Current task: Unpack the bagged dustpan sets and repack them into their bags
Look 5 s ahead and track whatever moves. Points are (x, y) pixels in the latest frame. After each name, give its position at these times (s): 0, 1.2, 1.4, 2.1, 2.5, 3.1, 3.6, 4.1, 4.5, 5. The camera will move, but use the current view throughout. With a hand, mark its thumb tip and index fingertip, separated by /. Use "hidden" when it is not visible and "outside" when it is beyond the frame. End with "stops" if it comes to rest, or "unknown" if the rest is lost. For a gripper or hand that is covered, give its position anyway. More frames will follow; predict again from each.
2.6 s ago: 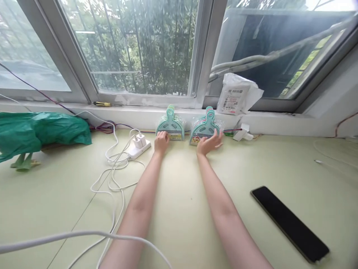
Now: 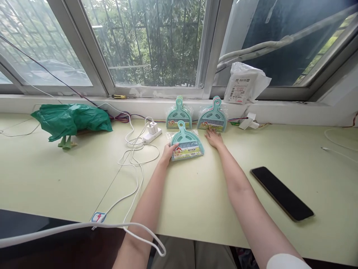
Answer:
teal plastic dustpan: (186, 145) (187, 143) (192, 145) (196, 144) (202, 142) (206, 148) (204, 150) (199, 157) (201, 155) (208, 151)
small teal hand brush: (185, 141) (186, 139) (191, 141) (194, 141) (199, 139) (202, 146) (200, 148) (196, 157) (198, 155) (204, 149)
colorful paper label card: (187, 153) (188, 151) (190, 155) (199, 150) (209, 151) (215, 157) (214, 158) (213, 163) (215, 162) (218, 156)
clear plastic bag: (185, 143) (186, 141) (191, 143) (196, 143) (202, 142) (205, 147) (201, 148) (193, 156) (185, 154) (166, 151)
left hand: (180, 143)/(179, 143) (179, 142)/(179, 142) (185, 144)/(184, 144) (186, 144)/(188, 144) (197, 155)/(194, 143) (190, 147)/(193, 153) (185, 144)/(186, 148) (184, 143)/(183, 146) (175, 141)/(175, 143) (148, 146)/(136, 139)
right hand: (206, 135)/(207, 130) (203, 145)/(199, 140) (198, 158)/(192, 155) (202, 159)/(197, 164) (215, 150)/(214, 147) (215, 151)/(217, 147) (216, 151)/(217, 147) (210, 156)/(210, 150) (213, 153)/(213, 148) (219, 151)/(220, 147)

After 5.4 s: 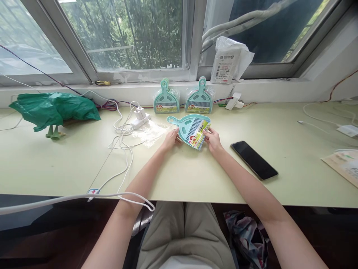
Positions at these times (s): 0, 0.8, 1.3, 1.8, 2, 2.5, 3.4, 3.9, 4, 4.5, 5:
teal plastic dustpan: (193, 131) (188, 140) (189, 141) (190, 141) (190, 141) (189, 146) (191, 147) (192, 149) (192, 150) (191, 151) (182, 147)
small teal hand brush: (189, 129) (186, 137) (186, 138) (187, 138) (187, 139) (188, 142) (192, 142) (192, 145) (192, 146) (195, 146) (216, 137)
colorful paper label card: (199, 134) (220, 128) (229, 129) (223, 128) stops
left hand: (179, 128)/(182, 133) (177, 130)/(177, 136) (179, 132)/(178, 137) (181, 132)/(180, 138) (182, 132)/(180, 137) (184, 133)/(184, 140) (187, 131)/(189, 136) (189, 133)/(190, 139) (190, 134)/(190, 142) (189, 135)/(189, 143) (175, 134)/(175, 140)
right hand: (203, 131)/(204, 128) (227, 129)/(220, 129) (231, 130)/(228, 125) (217, 129)/(218, 124) (220, 129)/(226, 122) (190, 138)/(191, 140) (204, 128)/(196, 139) (197, 133)/(199, 140) (197, 134)/(199, 141) (199, 132)/(199, 142) (216, 122)/(217, 133)

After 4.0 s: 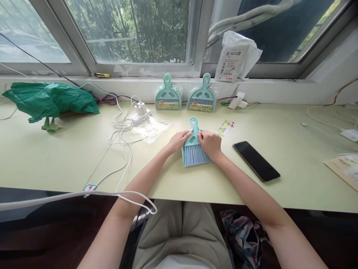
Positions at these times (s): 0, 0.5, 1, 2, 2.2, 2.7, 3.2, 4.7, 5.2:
teal plastic dustpan: (194, 149) (192, 150) (182, 145) (180, 144) stops
small teal hand brush: (194, 144) (196, 145) (219, 136) (207, 147) (208, 146) (208, 147) (208, 147) (207, 147) (207, 143)
left hand: (192, 132)/(192, 140) (191, 133)/(191, 141) (177, 131)/(176, 138) (172, 130)/(174, 133) (170, 129)/(174, 130) (166, 132)/(173, 131) (166, 131)/(173, 131) (167, 132)/(173, 134) (167, 131)/(173, 134)
right hand: (199, 132)/(201, 139) (201, 130)/(201, 141) (219, 121)/(220, 132) (208, 132)/(209, 138) (210, 130)/(211, 137) (212, 129)/(212, 136) (212, 129)/(212, 136) (203, 140)/(207, 139) (205, 136)/(208, 136)

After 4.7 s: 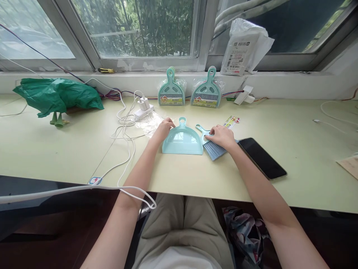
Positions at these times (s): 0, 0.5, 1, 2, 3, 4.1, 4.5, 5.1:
teal plastic dustpan: (182, 140) (182, 140) (180, 141) (190, 142) (210, 146) (210, 144) (211, 143) (212, 140)
small teal hand brush: (211, 143) (211, 139) (196, 150) (203, 147) (206, 145) (208, 143) (209, 142) (210, 140)
left hand: (170, 127)/(176, 129) (170, 127)/(176, 130) (169, 127)/(176, 129) (178, 132)/(183, 133) (187, 138)/(195, 141) (186, 133)/(191, 132) (187, 134)/(192, 133) (189, 135)/(195, 135)
right hand: (206, 136)/(211, 135) (209, 131)/(212, 132) (193, 141)/(196, 141) (201, 138)/(205, 139) (201, 136)/(204, 136) stops

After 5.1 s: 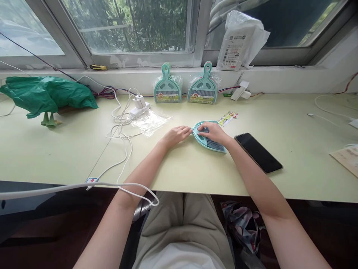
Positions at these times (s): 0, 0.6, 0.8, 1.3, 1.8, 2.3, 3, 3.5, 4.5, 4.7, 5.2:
teal plastic dustpan: (209, 137) (208, 136) (207, 137) (200, 134) (194, 134) (188, 130) (186, 129) (185, 130) stops
small teal hand brush: (207, 137) (206, 136) (204, 136) (198, 132) (192, 132) (186, 127) (183, 127) (182, 127) stops
colorful paper label card: (227, 118) (227, 118) (227, 118) (227, 118) (229, 116) (215, 119) (212, 125) (209, 124) (211, 132) (212, 131) (213, 119)
left hand: (186, 133)/(192, 132) (185, 132)/(190, 132) (184, 130)/(191, 130) (190, 124)/(195, 120) (187, 125)/(189, 123) (178, 121)/(180, 118) (175, 120)/(176, 119) stops
right hand: (198, 133)/(199, 133) (197, 133)/(196, 132) (197, 132)/(197, 131) (196, 124)/(198, 126) (215, 117)/(212, 118) (209, 126)/(207, 127) (212, 132)/(212, 121) (211, 132)/(205, 125) (217, 135)/(216, 123) (218, 136)/(218, 126) (220, 119)/(221, 116)

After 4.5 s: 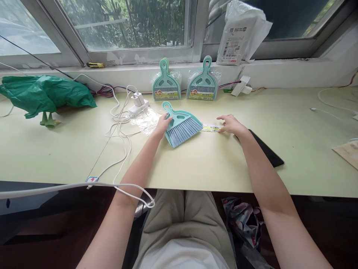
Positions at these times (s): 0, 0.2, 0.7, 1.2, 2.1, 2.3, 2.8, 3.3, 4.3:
teal plastic dustpan: (182, 127) (182, 127) (182, 127) (184, 129) (183, 129) (183, 129) (184, 130) (183, 122) (181, 116)
small teal hand brush: (180, 125) (180, 125) (180, 125) (180, 127) (180, 125) (180, 126) (181, 125) (179, 120) (178, 114)
colorful paper label card: (211, 129) (212, 128) (213, 115) (195, 118) (186, 134) (186, 134) (187, 134) (190, 128) (193, 142)
left hand: (172, 117)/(174, 116) (172, 117)/(174, 116) (172, 117)/(174, 116) (174, 119)/(175, 118) (176, 119)/(177, 119) (180, 120)/(177, 119) (183, 132)/(179, 119) (181, 121)/(172, 112) (178, 116)/(166, 107)
right hand: (217, 132)/(216, 120) (218, 133)/(218, 122) (220, 115)/(221, 113) (203, 120)/(201, 117) (196, 130)/(197, 128) (196, 130)/(197, 128) (196, 129)/(198, 127) (199, 122)/(210, 117) (189, 129)/(189, 134)

